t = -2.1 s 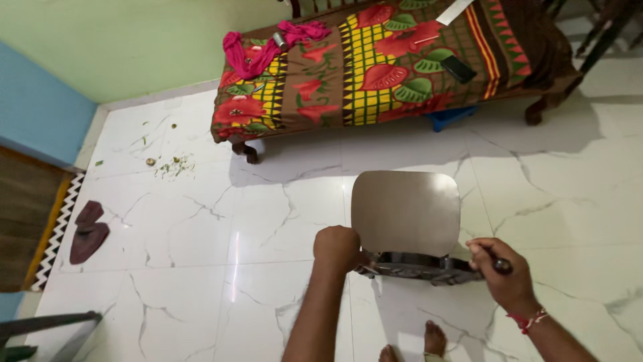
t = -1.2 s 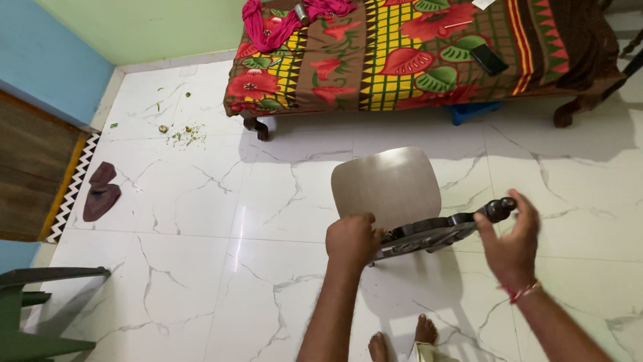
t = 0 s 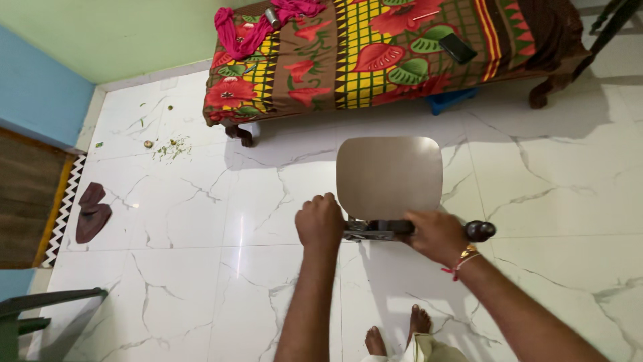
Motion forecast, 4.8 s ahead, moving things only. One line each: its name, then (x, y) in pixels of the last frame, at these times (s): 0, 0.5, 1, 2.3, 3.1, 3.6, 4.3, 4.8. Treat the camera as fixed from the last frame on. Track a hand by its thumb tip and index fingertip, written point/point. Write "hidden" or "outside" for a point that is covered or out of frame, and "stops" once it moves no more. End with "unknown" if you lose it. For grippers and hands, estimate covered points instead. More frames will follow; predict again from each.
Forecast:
dark wooden chair with a grey-brown seat: (390, 195) (401, 187) (374, 177) (358, 170) (356, 155) (362, 158) (391, 152) (394, 150)
left hand: (330, 208)/(329, 211) (343, 204)/(336, 204) (332, 201)/(334, 195) (315, 218)/(307, 210) (338, 173)/(328, 169) (305, 172)/(323, 175) (328, 163)/(325, 156) (366, 190)/(355, 176)
right hand: (396, 237)/(407, 226) (395, 227)/(402, 215) (399, 213)/(399, 191) (412, 185)/(410, 186) (396, 173)/(404, 151) (382, 197)/(388, 187) (381, 186)/(393, 177) (384, 186)/(395, 173)

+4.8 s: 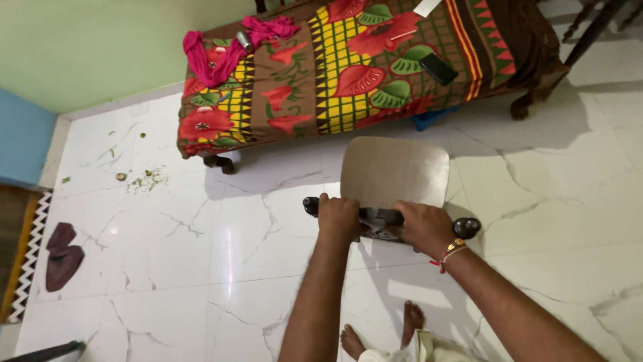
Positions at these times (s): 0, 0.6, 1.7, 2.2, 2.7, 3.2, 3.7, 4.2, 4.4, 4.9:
dark wooden chair with a grey-brown seat: (394, 191) (390, 190) (375, 185) (374, 191) (373, 199) (391, 197) (381, 189) (377, 187) (382, 186) (397, 184)
left hand: (366, 233)/(353, 218) (380, 226)/(367, 212) (383, 214)/(368, 210) (408, 219)/(406, 210) (403, 228)/(409, 215) (384, 221)/(380, 221) (355, 187)/(360, 185) (341, 189)/(347, 208) (353, 195)/(349, 201) (364, 216)/(362, 213)
right hand: (387, 231)/(397, 217) (396, 224)/(400, 208) (394, 217)/(411, 195) (411, 222)/(410, 207) (451, 215)/(459, 213) (465, 194)/(472, 208) (371, 232)/(373, 216) (364, 219)/(371, 212) (375, 216)/(376, 214) (378, 214)/(383, 213)

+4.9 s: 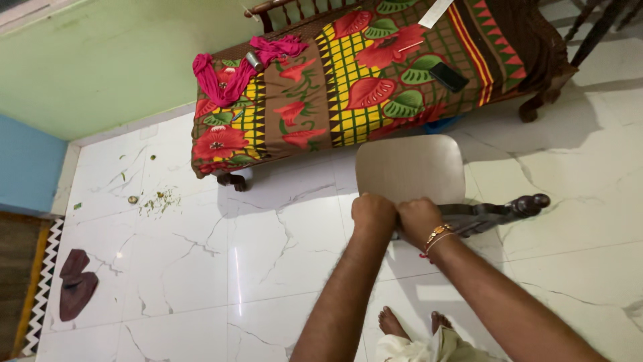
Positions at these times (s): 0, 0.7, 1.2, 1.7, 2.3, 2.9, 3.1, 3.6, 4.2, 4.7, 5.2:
dark wooden chair with a grey-brown seat: (415, 188) (410, 190) (408, 192) (391, 196) (397, 189) (416, 193) (411, 191) (407, 186) (383, 184) (370, 189) (373, 194)
left hand: (384, 222)/(381, 219) (380, 214)/(382, 215) (387, 218)/(395, 207) (393, 233)/(384, 221) (397, 222)/(399, 207) (402, 220)/(401, 202) (428, 228)/(430, 200) (435, 222)/(426, 215) (426, 213)/(418, 209) (407, 212)/(396, 206) (371, 224)/(370, 215)
right hand: (397, 219)/(402, 218) (428, 216)/(434, 206) (486, 204)/(479, 205) (454, 215)/(448, 211) (457, 212)/(454, 209) (470, 200)/(457, 198) (471, 194)/(458, 189) (469, 197)/(460, 193) (452, 177)/(449, 176) (440, 179)/(451, 177) (446, 173)/(448, 170)

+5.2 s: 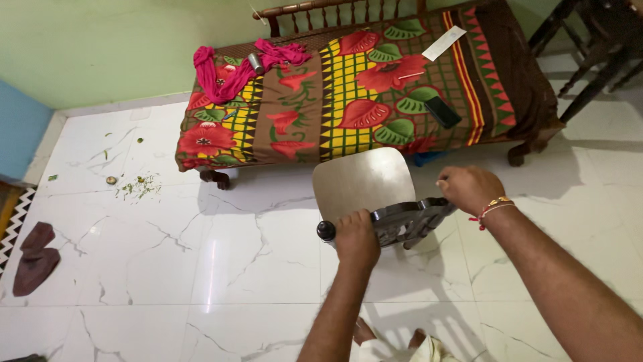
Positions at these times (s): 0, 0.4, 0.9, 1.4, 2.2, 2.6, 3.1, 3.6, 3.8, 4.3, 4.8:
dark wooden chair with a grey-brown seat: (370, 199) (375, 198) (381, 182) (374, 176) (373, 170) (386, 181) (391, 186) (383, 199) (377, 198) (374, 203) (385, 198)
left hand: (367, 228)/(366, 219) (354, 228)/(349, 224) (361, 225)/(352, 223) (370, 216)/(365, 218) (383, 205)/(384, 207) (383, 203)/(379, 198) (392, 219)/(386, 217) (401, 208)/(399, 220) (407, 203)/(402, 216) (401, 230)/(398, 232) (427, 201)/(415, 195)
right hand: (440, 184)/(442, 181) (437, 181)/(447, 181) (435, 158)/(434, 158) (425, 134)/(424, 134) (433, 117)/(431, 118) (437, 178)/(416, 172) (432, 175)/(424, 169) (408, 163)/(404, 162) (410, 161)/(404, 159) (417, 156)/(405, 152) (421, 169)/(417, 167)

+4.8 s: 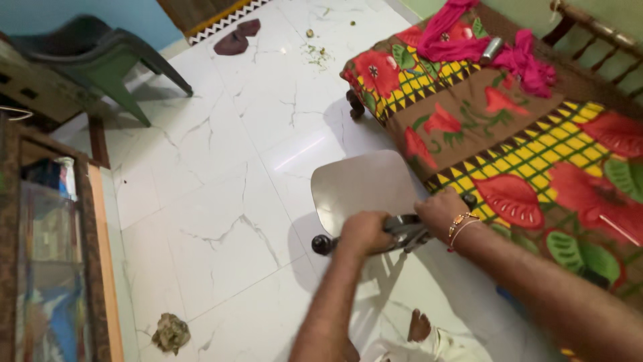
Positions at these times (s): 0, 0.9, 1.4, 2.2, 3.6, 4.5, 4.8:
dark wooden chair with a grey-brown seat: (370, 203) (394, 192) (395, 194) (394, 199) (375, 214) (369, 212) (365, 215)
left hand: (388, 240)/(390, 227) (422, 229)/(417, 216) (398, 231)/(395, 218) (432, 226)/(424, 215) (414, 227)/(408, 217) (337, 255)/(341, 251) (339, 254)/(342, 253)
right hand: (426, 219)/(426, 215) (459, 211)/(461, 214) (445, 216)/(449, 210) (477, 178)/(479, 200) (432, 216)/(411, 207) (401, 222)/(401, 208) (400, 217)/(397, 204)

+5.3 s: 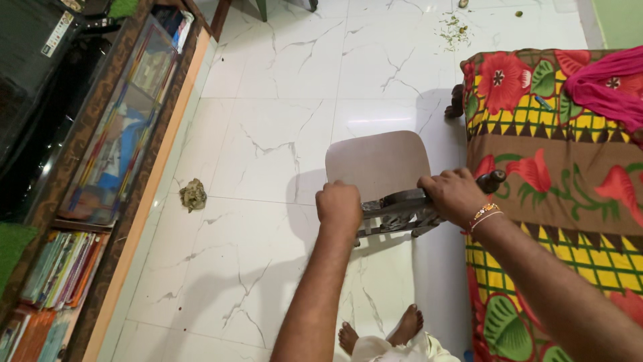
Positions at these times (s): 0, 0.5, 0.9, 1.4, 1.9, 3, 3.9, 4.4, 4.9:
dark wooden chair with a grey-brown seat: (382, 185) (380, 185) (382, 181) (393, 174) (393, 168) (401, 166) (371, 176) stops
left hand: (349, 205)/(349, 200) (350, 211)/(354, 204) (368, 216)/(368, 209) (410, 205)/(385, 200) (419, 196)/(394, 196) (393, 214)/(399, 209) (383, 208)/(383, 205) (407, 215)/(396, 207) (384, 210)/(381, 210)
right hand: (426, 201)/(425, 189) (460, 189)/(464, 182) (459, 182)/(460, 179) (458, 164)/(460, 176) (458, 147)/(461, 163) (443, 187)/(443, 174) (413, 160)/(413, 151) (418, 183)/(415, 161) (404, 184)/(399, 181)

